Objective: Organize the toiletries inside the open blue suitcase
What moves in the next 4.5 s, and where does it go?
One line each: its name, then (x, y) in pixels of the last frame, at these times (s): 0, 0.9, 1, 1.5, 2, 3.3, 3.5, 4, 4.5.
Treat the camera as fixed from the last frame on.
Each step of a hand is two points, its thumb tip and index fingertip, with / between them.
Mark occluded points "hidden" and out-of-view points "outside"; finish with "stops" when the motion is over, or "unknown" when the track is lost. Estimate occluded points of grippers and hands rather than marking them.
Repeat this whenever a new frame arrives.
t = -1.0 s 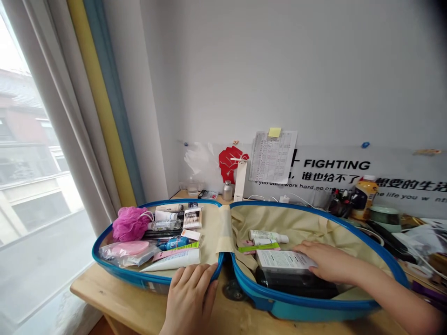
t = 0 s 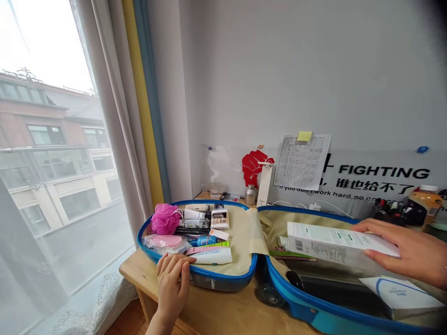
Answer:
long white carton with green text: (339, 246) (189, 228) stops
white spray bottle with green label: (283, 242) (283, 242) (283, 242) (283, 242) (294, 244) (209, 234) (199, 242) (202, 243) (202, 243)
right hand: (356, 233)/(350, 230) (195, 232)/(202, 223) (196, 233)/(202, 221) (288, 225)/(285, 225) (312, 250)/(296, 243) (218, 242)/(216, 227) (207, 248)/(205, 234) (239, 214)/(234, 212) (300, 250)/(294, 248)

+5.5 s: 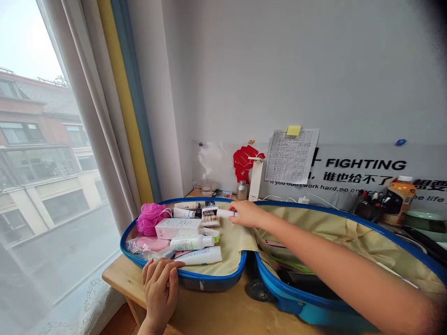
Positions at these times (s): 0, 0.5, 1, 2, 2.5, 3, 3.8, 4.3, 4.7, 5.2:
small white tube: (225, 213) (211, 226) stops
flat pink and green packet: (274, 244) (278, 245) (282, 245) (244, 204) (218, 220) stops
flat pink and green packet: (284, 253) (284, 253) (284, 253) (284, 253) (284, 259) (284, 262) (261, 205) (206, 212) (207, 216) (207, 216)
glossy black bottle: (305, 282) (305, 282) (305, 282) (305, 282) (305, 282) (305, 282) (305, 282) (305, 282) (305, 282) (328, 287)
right hand: (229, 219)/(228, 213) (215, 223)/(214, 216) (284, 243)/(284, 241) (249, 208)/(246, 204) (221, 214)/(221, 212) (291, 261)/(286, 260) (265, 208)/(257, 205) (207, 218)/(210, 212) (239, 204)/(230, 203) (343, 289)/(312, 275)

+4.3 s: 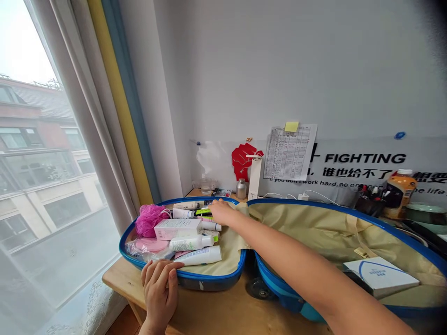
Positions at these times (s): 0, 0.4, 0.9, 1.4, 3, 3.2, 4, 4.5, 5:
glossy black bottle: (356, 280) (356, 280) (326, 284) (313, 240) (188, 211) stops
white and blue box: (381, 275) (381, 275) (381, 275) (381, 275) (381, 275) (385, 279) (307, 221) (176, 226) (161, 236)
right hand: (206, 218)/(209, 212) (238, 202)/(229, 202) (344, 285)/(313, 272) (309, 247)/(298, 230) (349, 240)/(344, 243) (368, 263)/(353, 258) (312, 223)/(301, 206) (189, 238)/(189, 215) (170, 238)/(172, 223)

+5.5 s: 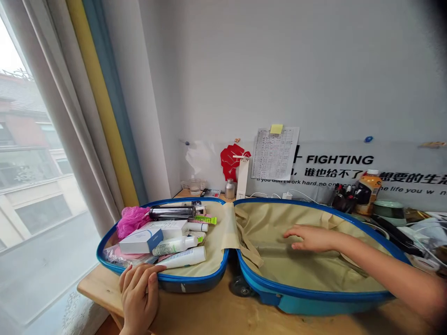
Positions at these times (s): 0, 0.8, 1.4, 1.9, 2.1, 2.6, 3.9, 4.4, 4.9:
glossy black bottle: (172, 213) (172, 213) (172, 213) (171, 210) (170, 209) (211, 199) (283, 288) stops
open blue suitcase: (239, 251) (236, 251) (220, 251) stops
left hand: (153, 274)/(163, 266) (178, 278)/(175, 272) (145, 243)/(153, 239) unknown
right hand: (294, 236)/(287, 238) (307, 298)/(313, 311) (346, 293)/(327, 277) (372, 300)/(346, 279) (374, 300)/(347, 280) (381, 302)/(355, 279) (380, 302)/(354, 279) (380, 301)/(355, 279) (382, 303)/(357, 282)

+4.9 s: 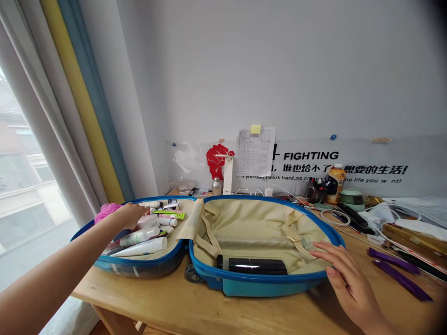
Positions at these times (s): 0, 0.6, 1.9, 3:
long white carton with green text: (145, 221) (185, 176) (248, 250) (248, 250)
white and blue box: (107, 232) (107, 232) (107, 232) (124, 226)
left hand: (136, 227)/(148, 216) (184, 185)/(183, 163) (251, 243)/(252, 231) (129, 228)/(127, 225)

